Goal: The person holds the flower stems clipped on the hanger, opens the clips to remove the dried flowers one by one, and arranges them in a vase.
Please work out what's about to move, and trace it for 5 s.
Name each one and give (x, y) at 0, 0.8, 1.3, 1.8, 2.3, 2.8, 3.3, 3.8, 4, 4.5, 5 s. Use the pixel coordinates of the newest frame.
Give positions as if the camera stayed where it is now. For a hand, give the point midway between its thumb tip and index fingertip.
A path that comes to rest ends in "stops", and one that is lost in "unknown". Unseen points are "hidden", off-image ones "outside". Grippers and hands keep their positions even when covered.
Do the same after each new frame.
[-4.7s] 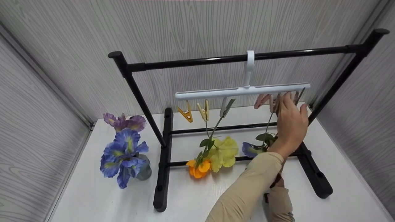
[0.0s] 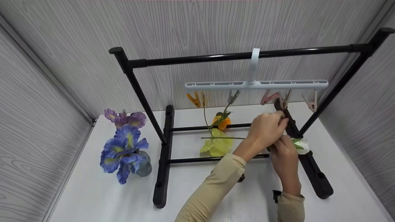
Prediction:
white rose: (299, 146) (282, 140) (277, 139) (275, 144) (271, 144) (246, 141) (214, 129) (193, 126) (181, 124) (146, 116) (117, 109)
left hand: (280, 119) (245, 138) (235, 132) (240, 142) (236, 139) (214, 134) (180, 130) (161, 129) (153, 129) (127, 124) (114, 122)
right hand: (268, 137) (256, 137) (250, 139) (246, 141) (242, 140) (254, 135) (255, 136) (251, 137) (250, 138) stops

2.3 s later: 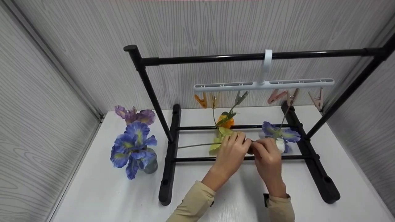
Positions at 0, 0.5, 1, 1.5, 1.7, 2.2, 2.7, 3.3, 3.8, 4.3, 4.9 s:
white rose: (278, 146) (253, 141) (222, 129) (201, 125) (190, 122) (156, 113) (129, 106) (167, 109) (161, 106) (162, 112) (163, 112)
left hand: (244, 139) (222, 134) (188, 128) (170, 127) (162, 127) (137, 120) (126, 118) (150, 122) (152, 123) (157, 121) (176, 125)
right hand: (249, 141) (262, 136) (263, 137) (259, 138) (258, 138) (256, 139) (255, 139) (256, 139) (255, 139) (271, 133) (272, 132)

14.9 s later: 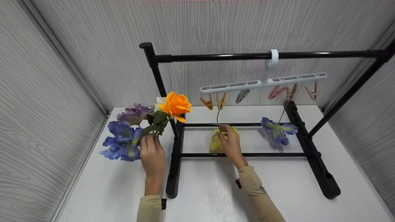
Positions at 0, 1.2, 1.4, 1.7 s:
yellow iris: (221, 139) (216, 162) (214, 167) (215, 173)
left hand: (154, 133) (221, 107) (223, 100) (222, 96)
right hand: (215, 126) (212, 139) (212, 141) (208, 144)

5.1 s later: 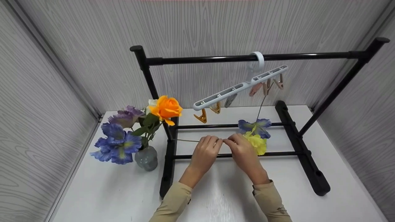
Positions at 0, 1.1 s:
yellow iris: (255, 144) (238, 149)
left hand: (217, 137) (196, 139)

